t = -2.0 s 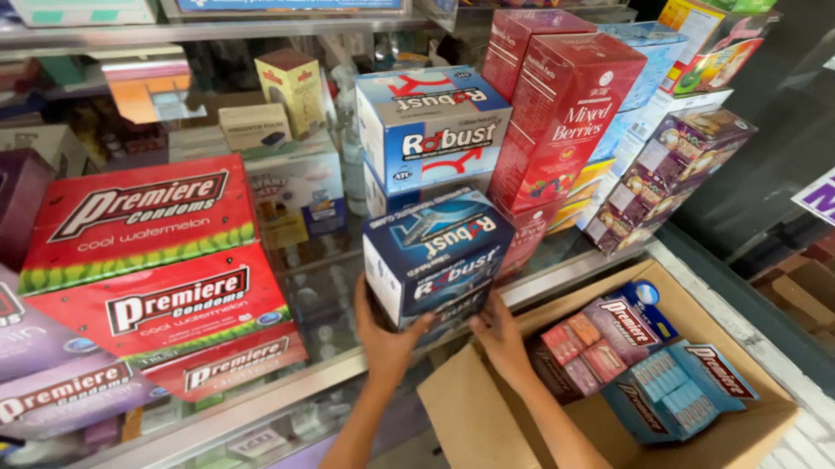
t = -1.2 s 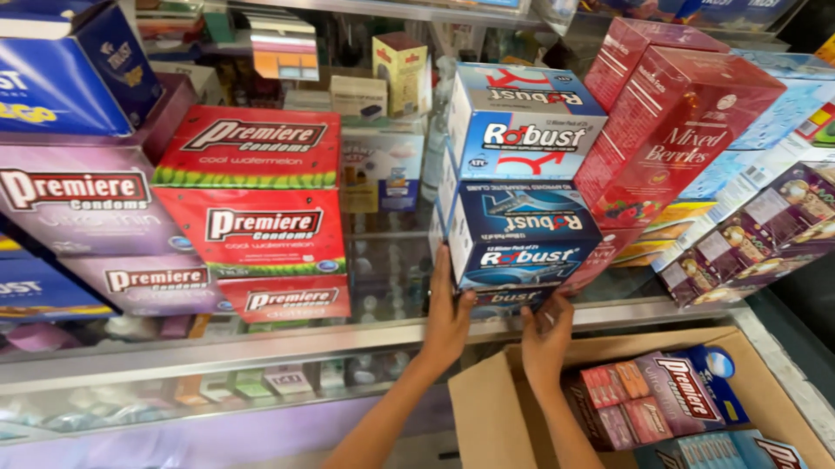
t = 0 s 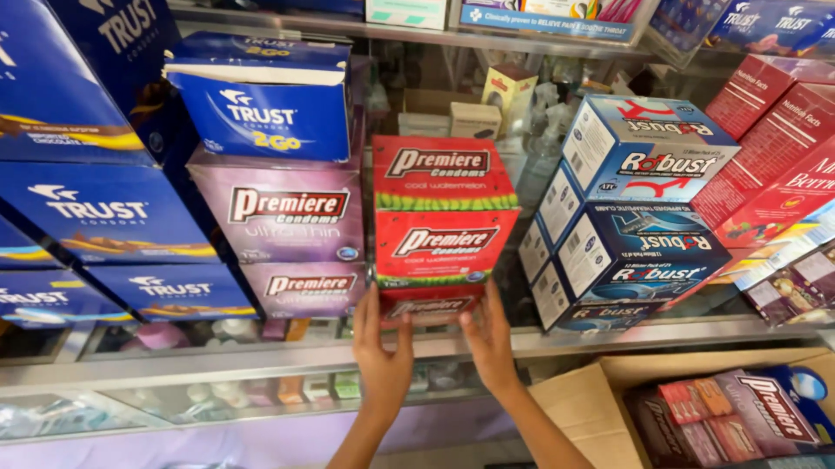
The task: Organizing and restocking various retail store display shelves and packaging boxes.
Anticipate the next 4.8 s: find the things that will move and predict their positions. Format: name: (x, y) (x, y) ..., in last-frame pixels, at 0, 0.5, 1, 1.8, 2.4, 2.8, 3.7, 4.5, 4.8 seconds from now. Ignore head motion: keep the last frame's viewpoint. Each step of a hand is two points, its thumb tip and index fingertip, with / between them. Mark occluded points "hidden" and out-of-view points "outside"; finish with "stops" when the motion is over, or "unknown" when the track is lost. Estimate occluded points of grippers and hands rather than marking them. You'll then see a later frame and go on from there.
stack of red Premiere boxes: (440, 228) (470, 238) (494, 230) (484, 266) stops
stack of purple Premiere boxes with blue top box: (280, 208) (280, 208) (280, 208) (280, 208) (306, 187) (318, 195) (331, 97) (553, 22) (562, 47)
left hand: (405, 312)/(375, 281) (432, 328)/(411, 290) (456, 323)/(433, 282) (422, 312)/(396, 279) (276, 279)/(212, 256) (268, 281)/(233, 258) (234, 191)/(181, 133) (472, 26)/outside (493, 79)/(429, 15)
right hand: (464, 315)/(485, 273) (495, 310)/(520, 280) (485, 328)/(536, 297) (445, 329)/(468, 294) (329, 273)/(364, 212) (333, 287)/(366, 210) (348, 213)/(394, 122) (609, 61)/outside (607, 98)/(606, 41)

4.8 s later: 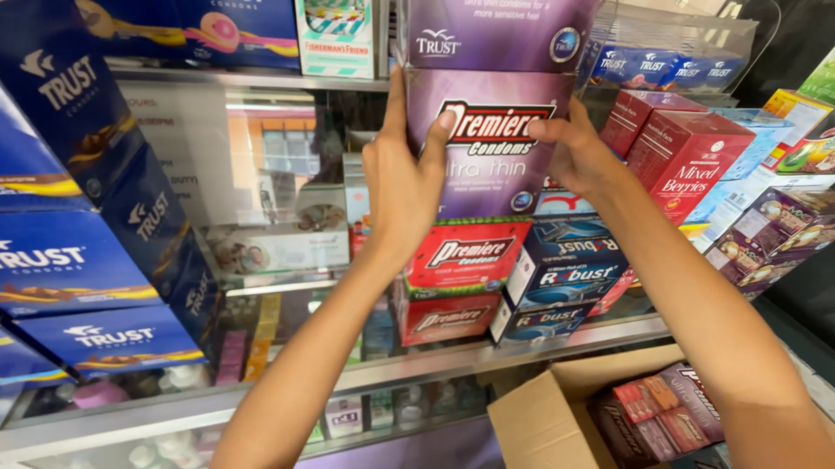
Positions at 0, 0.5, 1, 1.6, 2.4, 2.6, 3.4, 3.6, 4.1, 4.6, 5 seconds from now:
stack of purple Premiere boxes with blue top box: (493, 91) (495, 109) (490, 105) (483, 106) (473, 111) (480, 114) (507, 100) (508, 100) (483, 80) (490, 103) (490, 103)
left hand: (449, 115)/(393, 68) (453, 139)/(396, 87) (445, 139)/(393, 86) (438, 126)/(396, 74) (423, 131)/(383, 83) (429, 140)/(390, 92) (456, 202)/(410, 152) (460, 199)/(415, 153) (450, 194)/(408, 157) (333, 206)/(302, 169) outside
right hand: (533, 128)/(526, 86) (526, 147)/(513, 103) (541, 132)/(524, 96) (531, 122)/(518, 89) (515, 128)/(503, 100) (521, 133)/(509, 104) (541, 155)/(532, 135) (554, 153)/(547, 131) (535, 164)/(531, 131) (532, 201)/(562, 166) (251, 255)/(243, 219)

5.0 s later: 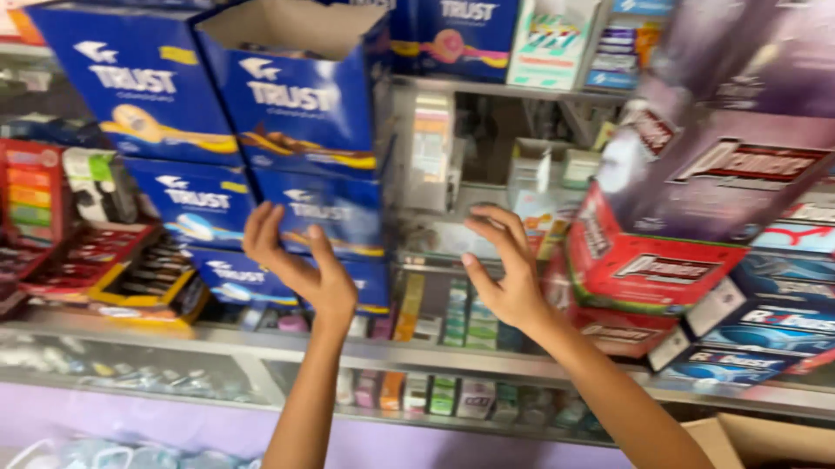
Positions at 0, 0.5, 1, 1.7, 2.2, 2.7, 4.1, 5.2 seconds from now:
stack of large blue Trust boxes: (248, 169) (263, 176) (284, 178) (322, 186) (368, 193) (416, 195) (419, 190) (345, 189)
left hand: (315, 226)/(282, 210) (118, 211)/(117, 187) (160, 221)/(195, 222) (205, 222)/(229, 224) (253, 234)/(258, 219) (298, 255)/(287, 219) (340, 271)/(320, 235) (351, 299)/(325, 268)
right hand: (467, 256)/(468, 226) (348, 268)/(387, 211) (331, 268)/(383, 211) (355, 278)/(407, 227) (398, 272)/(448, 235) (462, 263)/(516, 252) (426, 301)/(469, 274) (450, 316)/(485, 285)

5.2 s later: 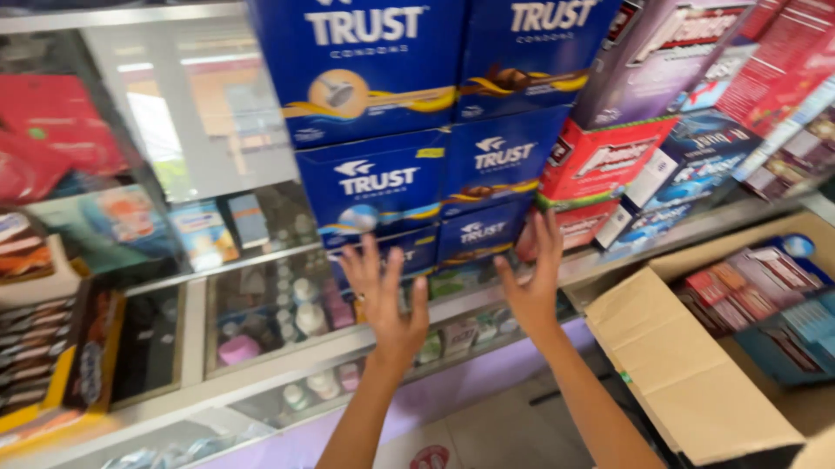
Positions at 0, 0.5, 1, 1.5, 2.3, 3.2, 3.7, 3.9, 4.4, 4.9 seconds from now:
left hand: (417, 274)/(387, 249) (590, 272)/(571, 277) (744, 270)/(739, 267) (766, 300)/(743, 298) outside outside outside outside outside outside
right hand: (498, 257)/(541, 215) (659, 296)/(688, 268) (789, 317)/(793, 298) (834, 354)/outside outside outside outside outside outside outside

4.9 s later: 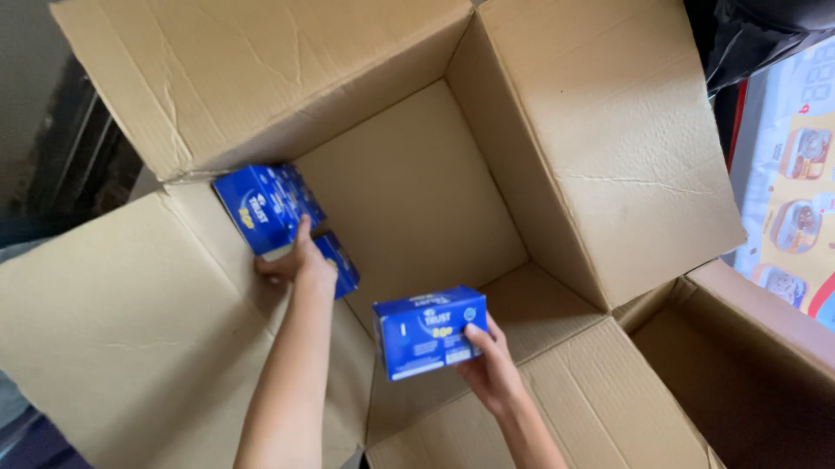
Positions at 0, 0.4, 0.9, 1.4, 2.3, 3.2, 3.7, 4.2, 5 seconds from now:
small blue Trust 2Go box: (432, 332) (437, 330) (491, 330) outside hidden hidden hidden hidden hidden
small blue Trust 2Go box: (261, 208) (260, 199) (348, 269) outside hidden hidden hidden hidden hidden
left hand: (308, 217)/(257, 257) (302, 214)/(256, 244) (330, 281)/(298, 268) outside unknown
right hand: (466, 326)/(458, 305) (471, 325)/(462, 301) (532, 331)/(521, 307) outside unknown

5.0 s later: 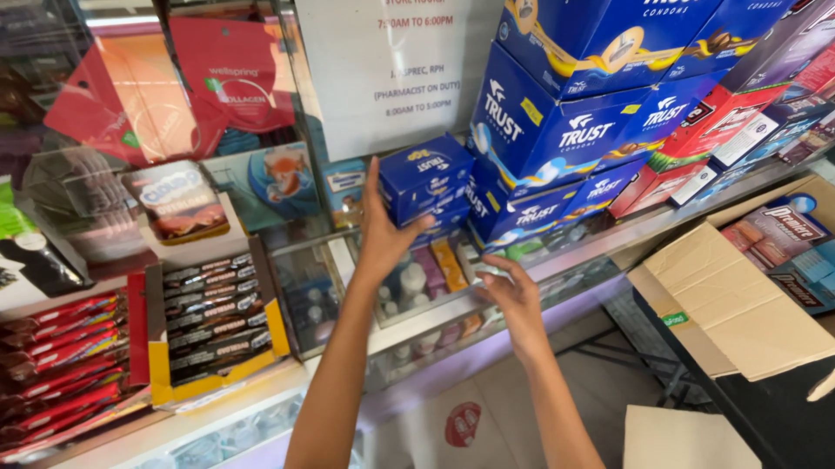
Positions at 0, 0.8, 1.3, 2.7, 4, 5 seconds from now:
stack of large blue Trust boxes: (613, 107) (613, 107) (613, 107) (613, 107) (631, 84) (557, 96)
small blue Trust 2Go box: (425, 176) (366, 184) (308, 197) (308, 200) stops
small blue Trust 2Go box: (441, 219) (354, 240) (311, 256) (316, 254) (351, 243) (351, 243)
left hand: (427, 210)/(376, 160) (353, 252)/(288, 227) (295, 305)/(234, 257) (278, 241)/(257, 215) (544, 208)/(481, 119) (471, 219)/(415, 120)
right hand: (487, 279)/(485, 260) (378, 242)/(406, 180) (340, 254)/(359, 200) (347, 244)/(353, 177) (649, 179)/(656, 155) (593, 187)/(576, 165)

